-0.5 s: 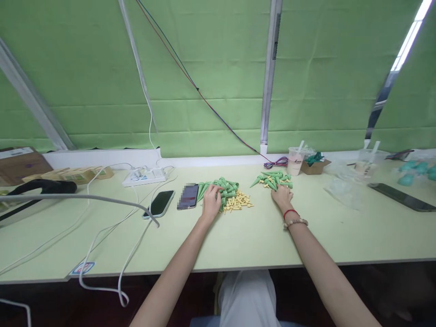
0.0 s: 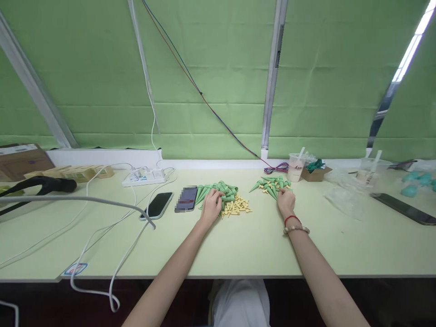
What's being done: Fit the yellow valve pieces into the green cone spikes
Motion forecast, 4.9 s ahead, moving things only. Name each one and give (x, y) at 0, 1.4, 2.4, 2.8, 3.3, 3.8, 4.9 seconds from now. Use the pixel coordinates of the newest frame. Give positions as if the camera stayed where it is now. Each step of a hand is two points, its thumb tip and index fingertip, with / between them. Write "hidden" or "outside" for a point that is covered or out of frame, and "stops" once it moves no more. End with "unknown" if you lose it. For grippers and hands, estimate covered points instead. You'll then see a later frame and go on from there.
green cone spike: hidden (221, 197) (232, 212) (237, 215) (231, 199) hidden (228, 207)
yellow valve piece: hidden (243, 195) (238, 199) (239, 198) (239, 194) (240, 199) (234, 194)
left hand: (218, 197)/(224, 197) (228, 195)/(226, 194) (236, 193)/(242, 205) (240, 197)/(243, 209) (239, 197)/(231, 206) unknown
right hand: (281, 193)/(277, 191) (243, 191)/(243, 202) (241, 196)/(247, 208) (242, 194)/(247, 208) (241, 192)/(247, 206) (242, 196)/(248, 208) (236, 195)/(238, 200)

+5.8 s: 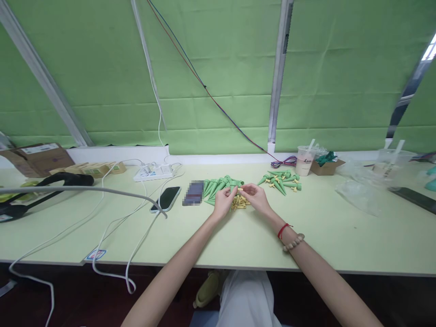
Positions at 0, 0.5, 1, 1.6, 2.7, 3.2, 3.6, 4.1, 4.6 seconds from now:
green cone spike: (233, 191) (233, 191) (232, 192) (232, 191) (231, 190) (232, 192) (232, 191) (232, 191) (221, 185)
left hand: (239, 187)/(227, 198) (238, 188)/(228, 199) (238, 188)/(228, 199) (238, 188)/(227, 198) (236, 186)/(226, 197) (238, 187)/(227, 198) (238, 187)/(230, 199) (238, 186)/(229, 198) (227, 180)/(228, 190)

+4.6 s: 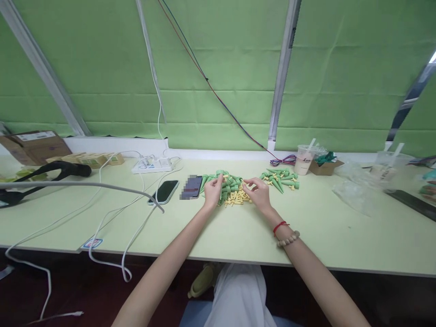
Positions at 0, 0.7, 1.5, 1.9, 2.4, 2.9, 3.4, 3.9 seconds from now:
green cone spike: (219, 180) (230, 187) (231, 189) (230, 192) (233, 187) stops
left hand: (225, 175)/(226, 186) (235, 183)/(226, 193) (233, 182)/(227, 196) (234, 182)/(232, 194) (238, 184)/(228, 197) stops
right hand: (244, 184)/(242, 183) (237, 185)/(237, 184) (237, 185)/(240, 190) (238, 183)/(235, 187) (238, 190)/(239, 186) (236, 193)/(242, 186) (239, 183)/(235, 191) (235, 192)/(234, 192)

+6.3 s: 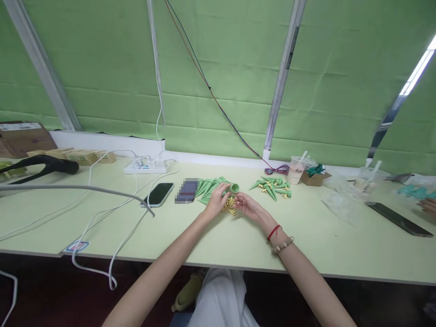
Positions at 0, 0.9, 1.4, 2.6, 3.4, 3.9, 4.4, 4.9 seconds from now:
right hand: (234, 194)/(235, 196) (236, 193)/(234, 193) (237, 194)/(238, 193) (237, 196)/(236, 198) (233, 191)/(233, 196) (233, 192)/(235, 196) (236, 189)/(231, 192) (239, 186)/(242, 195)

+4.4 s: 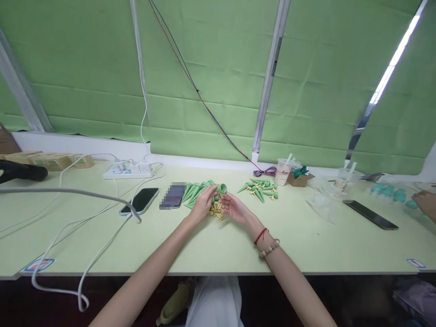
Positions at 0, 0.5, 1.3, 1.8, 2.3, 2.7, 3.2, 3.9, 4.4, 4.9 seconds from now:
yellow valve piece: (222, 195) (228, 196) (224, 195) (229, 195) (230, 192) (227, 196) (229, 194) (232, 195) (228, 194) (229, 191)
left hand: (214, 192)/(221, 186) (220, 195)/(225, 191) (219, 193)/(220, 192) (222, 197)/(224, 195) (219, 193)/(224, 190) (219, 195)/(223, 192) (220, 193)/(224, 188) (224, 197)/(227, 201) (220, 195)/(223, 195) (220, 194)/(223, 198)
right hand: (224, 192)/(219, 196) (227, 189)/(230, 198) (220, 196)/(221, 199) (225, 194)/(227, 196) (228, 189)/(222, 194) (226, 195)/(227, 193) (230, 193)/(230, 190) (232, 194)/(234, 193) (227, 194)/(226, 197) (231, 187)/(225, 197)

